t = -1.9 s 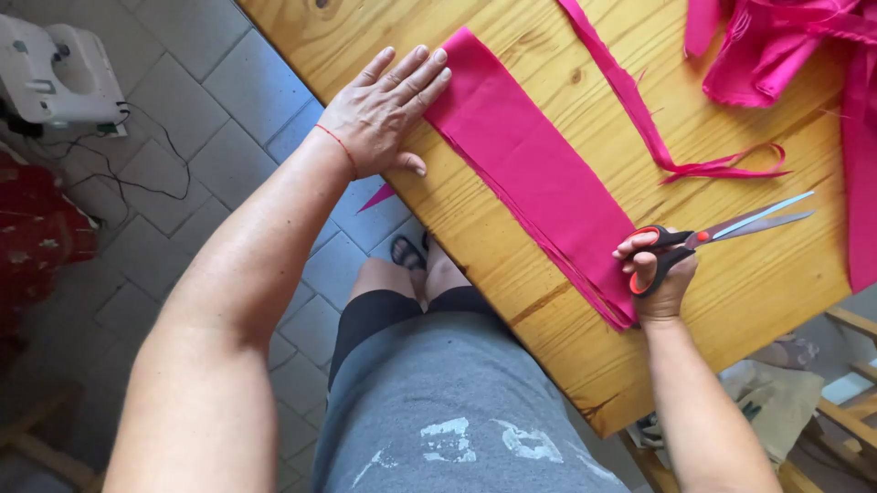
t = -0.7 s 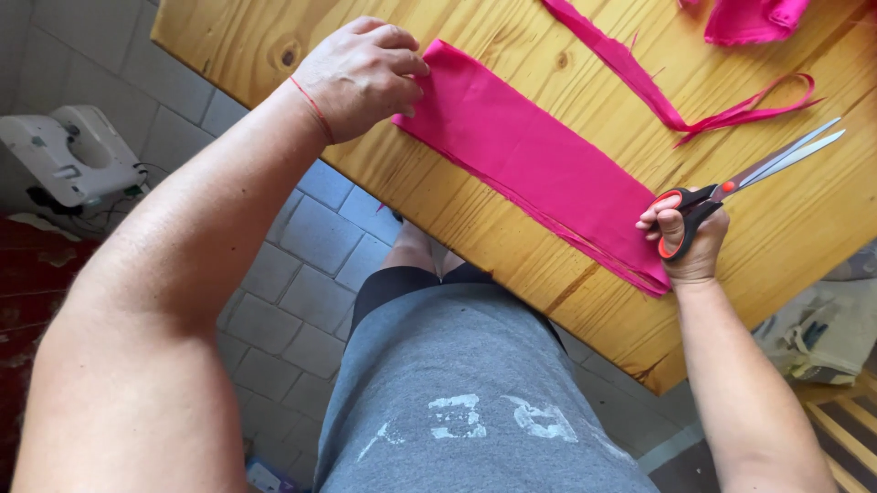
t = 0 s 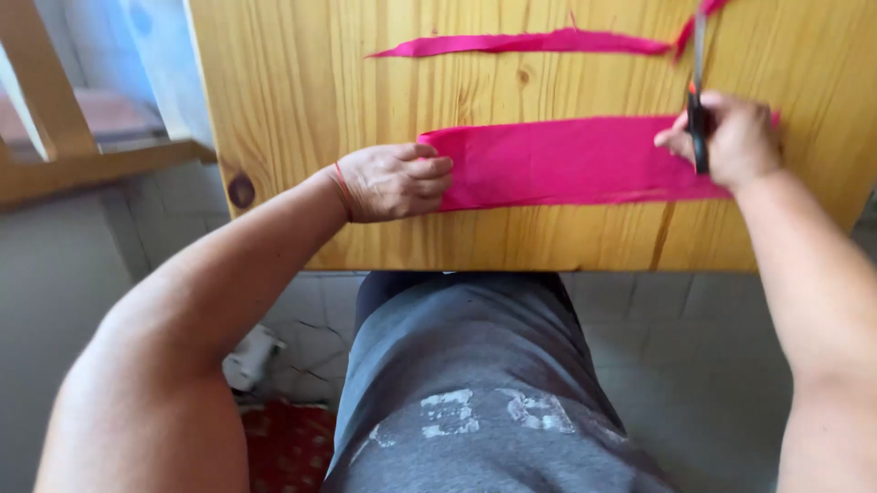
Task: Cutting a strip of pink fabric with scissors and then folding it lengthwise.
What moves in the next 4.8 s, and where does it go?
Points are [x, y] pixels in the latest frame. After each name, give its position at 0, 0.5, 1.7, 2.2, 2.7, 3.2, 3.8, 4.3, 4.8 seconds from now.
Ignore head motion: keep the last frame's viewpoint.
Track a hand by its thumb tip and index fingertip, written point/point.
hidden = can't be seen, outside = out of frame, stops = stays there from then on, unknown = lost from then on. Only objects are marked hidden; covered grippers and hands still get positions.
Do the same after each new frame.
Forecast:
black and orange scissors: [695, 90] [589, 192] [344, 273] [323, 276] [335, 276] [337, 283] [342, 277] stops
wide pink fabric strip: [582, 160] [584, 168] [491, 165] [452, 200] [440, 217] [436, 222] stops
left hand: [439, 194]/[434, 198] [412, 204]/[420, 196] [430, 186]/[417, 180] [387, 241]/[383, 234] [375, 269]/[377, 261] stops
right hand: [654, 133]/[678, 128] [531, 212]/[551, 217] [299, 268]/[282, 284] [276, 270]/[266, 284] [287, 264]/[280, 284] [295, 268]/[292, 288] [300, 266]/[297, 286] stops

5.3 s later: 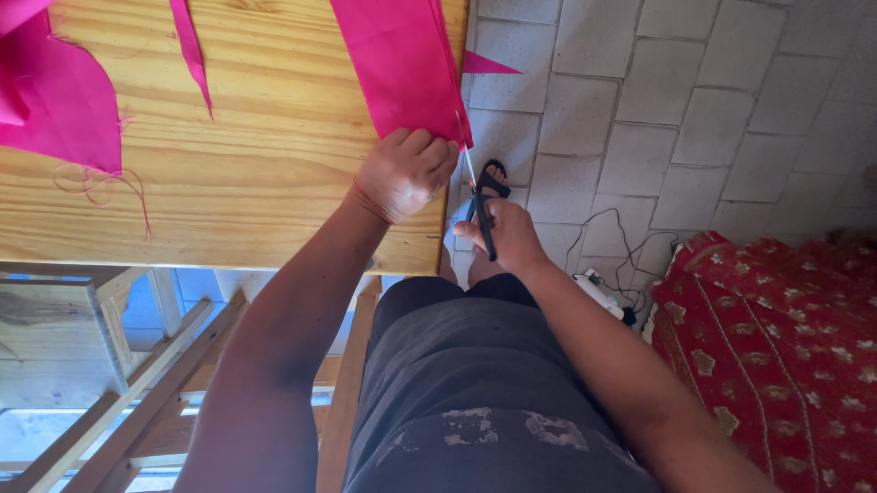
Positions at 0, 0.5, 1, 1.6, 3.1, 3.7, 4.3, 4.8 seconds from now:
black and orange scissors: [474, 185] [475, 185] [474, 181] [475, 176] [468, 153] [466, 149] [467, 141] [466, 135]
right hand: [450, 224]/[475, 233] [451, 225]/[475, 236] [452, 224]/[477, 233] [449, 215]/[476, 227] [445, 196]/[476, 212] [443, 193]/[472, 204] [440, 185]/[466, 197] [440, 180]/[468, 192]

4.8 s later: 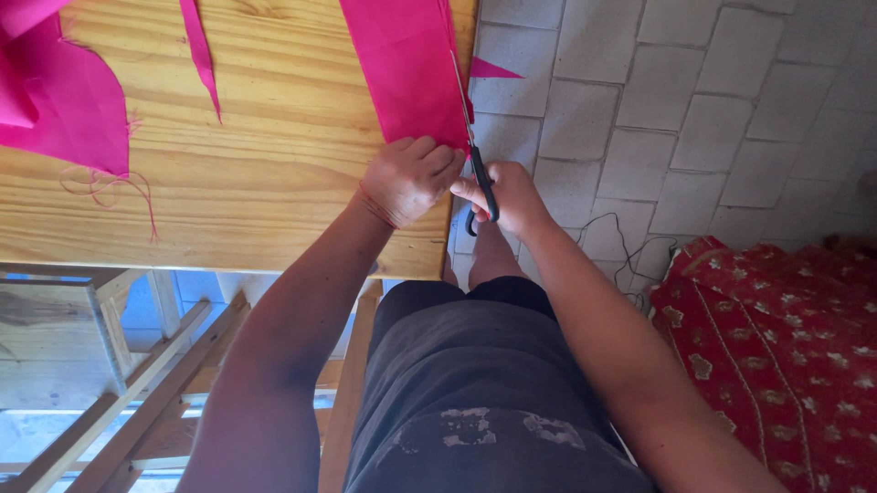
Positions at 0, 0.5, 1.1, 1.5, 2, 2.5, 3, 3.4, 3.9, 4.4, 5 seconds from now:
black and orange scissors: [471, 140] [469, 137] [470, 138] [497, 156] [522, 139] [392, 62] [406, 74] outside [351, 30] [358, 46] [361, 55]
wide pink fabric strip: [406, 68] [404, 68] [403, 66] [365, 61] [304, 63] [286, 4] stops
thin pink fabric offcut: hidden hidden hidden [409, 35] [409, 35] [409, 35] [426, 11] [441, 94] [426, 52] [430, 41] [436, 41]
left hand: [462, 162]/[458, 162] [461, 163]/[456, 162] [461, 160]/[455, 159] [405, 164]/[402, 163] [327, 175]/[326, 178] [399, 177]/[399, 174] [398, 103]/[376, 137] [386, 119]/[386, 135] [374, 121]/[385, 130] [379, 114]/[390, 126] [395, 114]/[405, 128]
right hand: [445, 184]/[472, 196] [444, 180]/[470, 196] [446, 178]/[466, 199] [500, 184]/[485, 217] [504, 191]/[535, 164] [433, 79]/[386, 19] [469, 115]/[425, 92] outside outside outside [402, 5]/outside

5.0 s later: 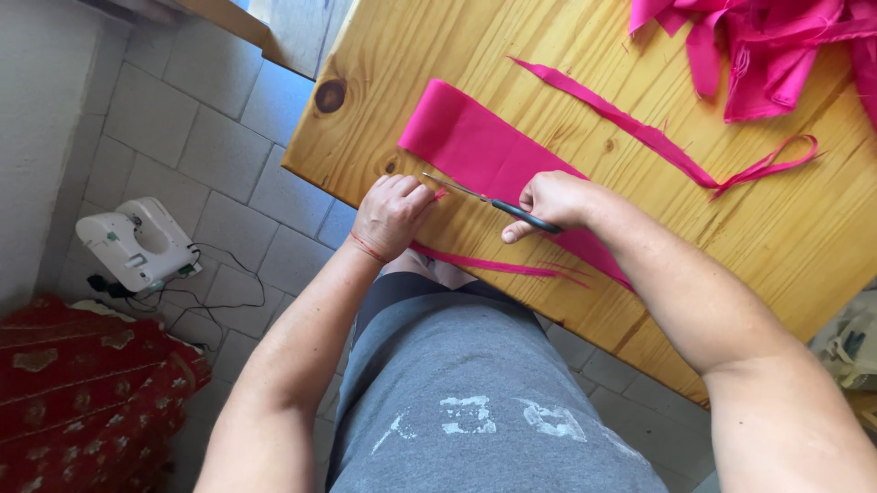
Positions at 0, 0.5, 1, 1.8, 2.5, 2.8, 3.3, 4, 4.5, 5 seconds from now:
black and orange scissors: [489, 201] [675, 193] [719, 182] [713, 186] stops
wide pink fabric strip: [510, 164] [510, 164] [510, 164] [528, 193] [623, 318] [538, 225] [543, 238] [554, 235] [540, 221] [603, 256]
thin pink fabric offcut: [473, 262] [540, 75] hidden hidden hidden hidden hidden hidden hidden hidden
left hand: [440, 199]/[426, 200] [443, 69]/[427, 93] unknown
right hand: [501, 241]/[540, 226] [638, 239]/[688, 219] [707, 228]/[740, 207] [647, 270]/[667, 270] [843, 431]/[869, 442] [750, 359]/[766, 362] [736, 340]/[771, 342] [747, 342]/[789, 334] [702, 319]/[721, 306] [483, 256]/[503, 213]

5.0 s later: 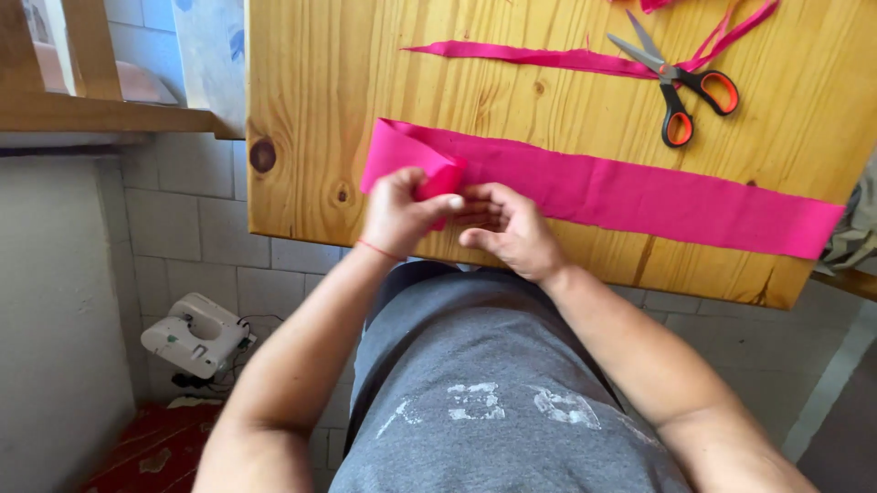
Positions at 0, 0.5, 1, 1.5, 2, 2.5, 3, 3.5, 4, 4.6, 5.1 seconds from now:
wide pink fabric strip: [589, 189] [514, 180] [459, 173] [520, 213] [522, 211] [520, 208] [523, 204] [539, 195] [574, 200] [599, 234] [573, 206]
left hand: [458, 200]/[437, 195] [333, 149]/[301, 122] [587, 197]/[588, 184] [674, 259]/[726, 210] [675, 252]/[650, 271] [680, 248]/[647, 265] [637, 277]/[614, 265] [607, 264]/[592, 254] [576, 257]/[554, 254] [391, 263]/[395, 213] [538, 207]/[553, 141]
right hand: [459, 238]/[465, 189] [536, 204]/[543, 204] [629, 220]/[650, 190] [709, 238]/[760, 182] [685, 261]/[699, 222] [699, 242]/[702, 240] [788, 198]/[796, 197] outside outside outside [842, 194]/[860, 190]

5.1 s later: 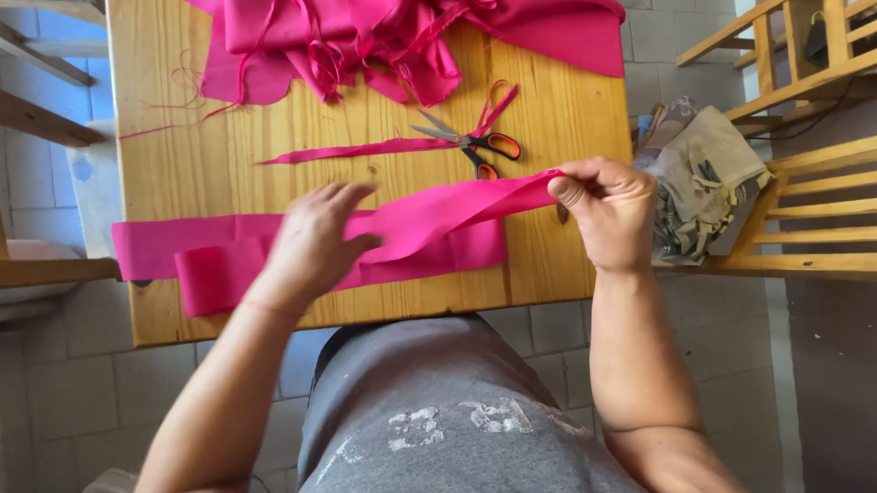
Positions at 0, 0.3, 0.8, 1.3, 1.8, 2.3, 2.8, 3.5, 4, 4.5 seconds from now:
wide pink fabric strip: [391, 236] [368, 244] [372, 238] [374, 238] [367, 237] [364, 239] [360, 237] [342, 235] [347, 230] [397, 223]
left hand: [378, 249]/[371, 196] [532, 228]/[527, 192] [520, 211]/[520, 215] [516, 209]/[516, 211] [499, 260]/[491, 261] [494, 252]/[480, 258] [469, 260]/[461, 264] [441, 255]/[436, 268] [440, 253]/[424, 270] [419, 268]/[410, 282]
right hand: [544, 176]/[556, 171] [527, 197]/[539, 189] [535, 195]/[542, 195] [526, 193]/[533, 194] [562, 173]/[569, 168] [569, 166]/[577, 163] [593, 160]/[601, 160] [658, 144]/[657, 147] [650, 144]/[642, 143] [662, 171]/[650, 162]

